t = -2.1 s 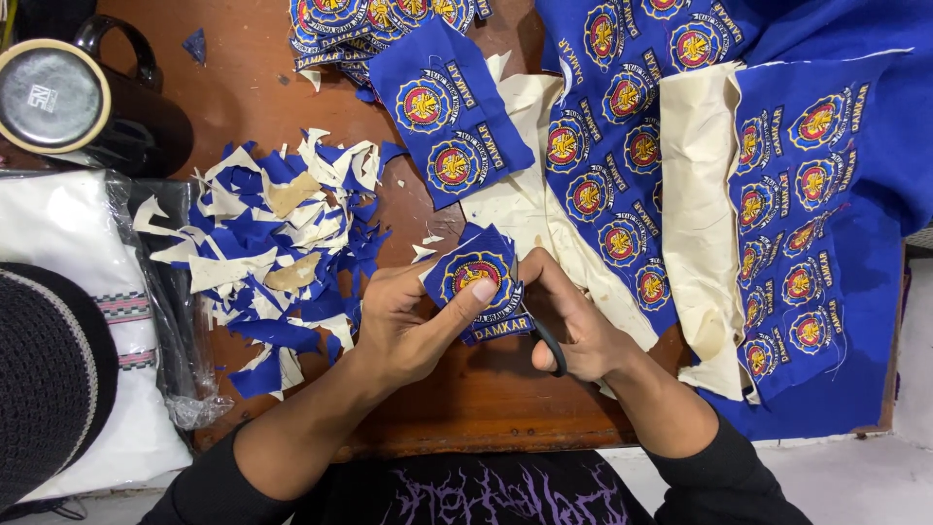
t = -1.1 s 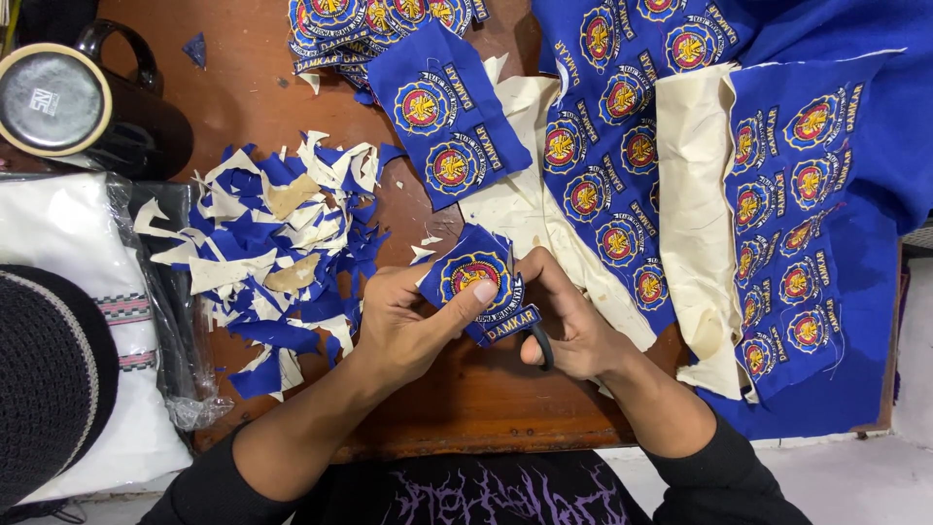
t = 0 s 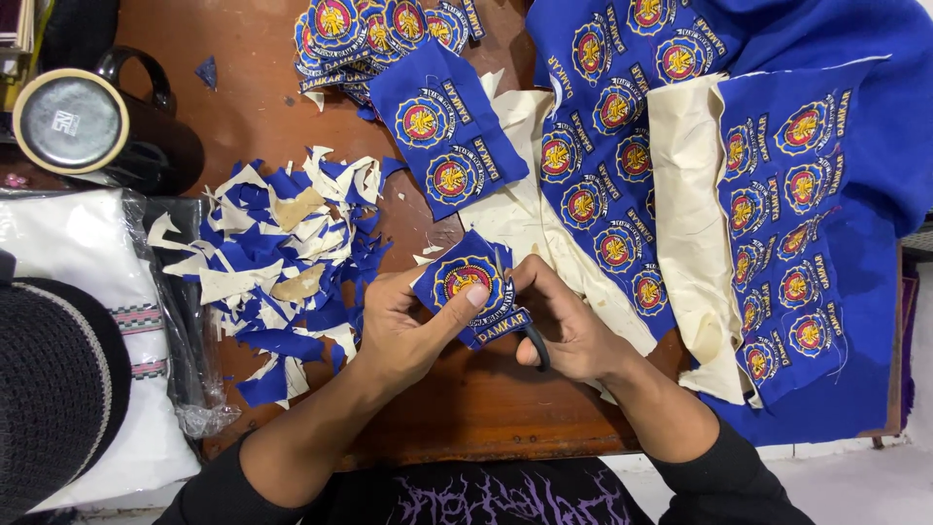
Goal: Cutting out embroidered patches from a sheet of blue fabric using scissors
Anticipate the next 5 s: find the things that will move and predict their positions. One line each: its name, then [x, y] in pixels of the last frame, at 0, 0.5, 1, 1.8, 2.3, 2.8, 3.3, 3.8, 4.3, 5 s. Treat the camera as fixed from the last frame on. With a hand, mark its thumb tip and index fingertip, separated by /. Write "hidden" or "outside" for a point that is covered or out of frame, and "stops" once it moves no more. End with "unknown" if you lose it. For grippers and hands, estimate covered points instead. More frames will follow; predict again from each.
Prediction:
left hand: [481, 292]/[479, 300] [471, 284]/[475, 291] [478, 282]/[482, 289] [476, 281]/[479, 296] [472, 280]/[476, 282] [471, 281]/[473, 286] [470, 274]/[471, 281] [468, 274]/[469, 283] stops

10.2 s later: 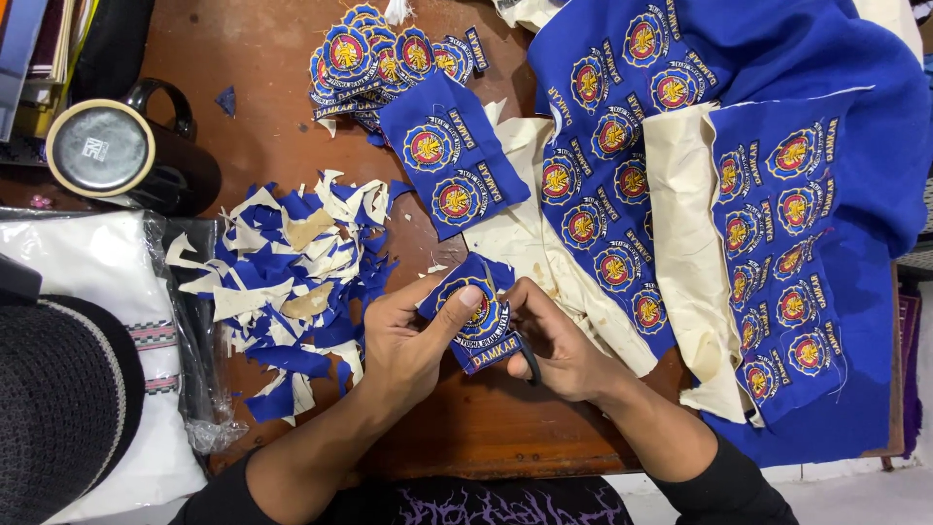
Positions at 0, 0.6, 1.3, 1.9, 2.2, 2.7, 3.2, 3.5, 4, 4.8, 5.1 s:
blue embroidered DAMKAR patch: [469, 308] [467, 307] [462, 288] [444, 277] [446, 272] [442, 280] [450, 287] stops
black-handled scissors: [515, 332] [513, 333] [512, 322] [503, 321] [505, 317] [502, 324] [508, 328] [511, 329] [509, 329] [497, 324] [495, 325]
left hand: [475, 291]/[474, 316] [472, 289]/[473, 308] [474, 284]/[468, 277] [459, 271]/[448, 267] [455, 267]/[456, 273] [470, 277]/[458, 295] [475, 290]/[464, 308] stops
right hand: [515, 365]/[505, 322] [499, 363]/[494, 322] [493, 346]/[493, 308] [491, 342]/[489, 310] [493, 341]/[484, 310] [502, 352]/[485, 323] [509, 354]/[489, 321] [514, 356]/[495, 325] [511, 358]/[495, 327] [506, 356]/[472, 320] [501, 364]/[476, 319]

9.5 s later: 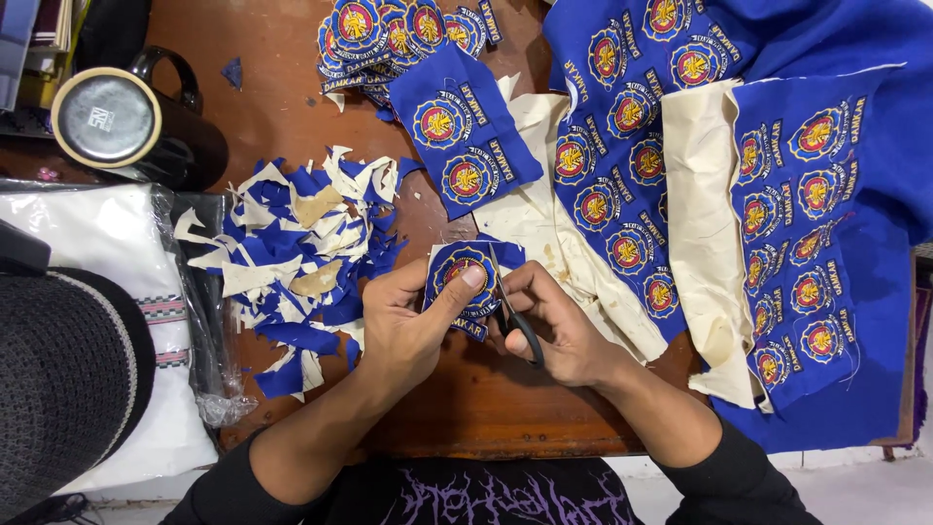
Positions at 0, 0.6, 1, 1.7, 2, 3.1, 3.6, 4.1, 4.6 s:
left hand: [475, 275]/[475, 294] [476, 272]/[475, 289] [478, 268]/[479, 285] [474, 271]/[475, 287] [481, 281]/[477, 302] [472, 261]/[470, 284] [478, 269]/[474, 304] [480, 267]/[475, 296] [461, 255]/[464, 263]

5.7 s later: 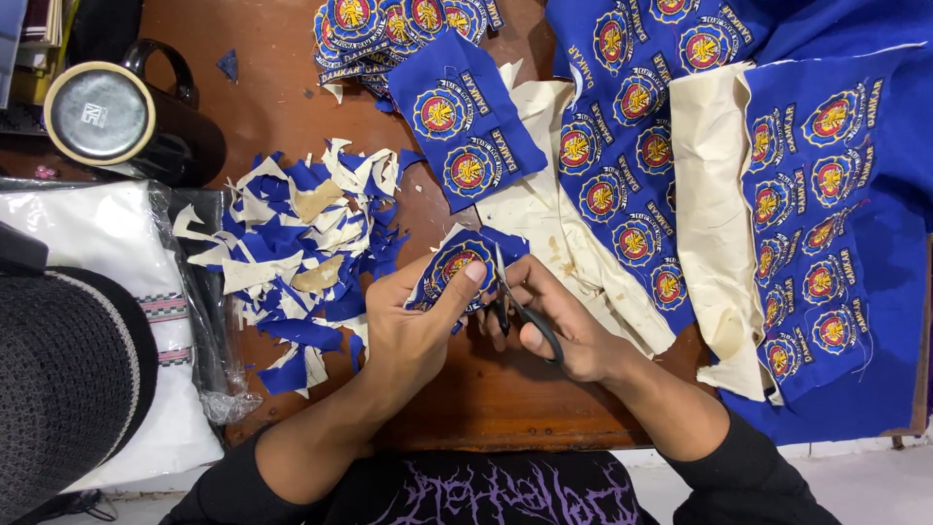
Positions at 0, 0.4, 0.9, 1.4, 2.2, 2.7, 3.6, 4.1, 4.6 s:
left hand: [487, 262]/[483, 290] [480, 267]/[477, 300] [483, 267]/[475, 309] [482, 268]/[475, 306] [478, 266]/[474, 285] [481, 269]/[477, 286] [482, 273]/[478, 286] [478, 278]/[472, 297] [483, 275]/[476, 294]

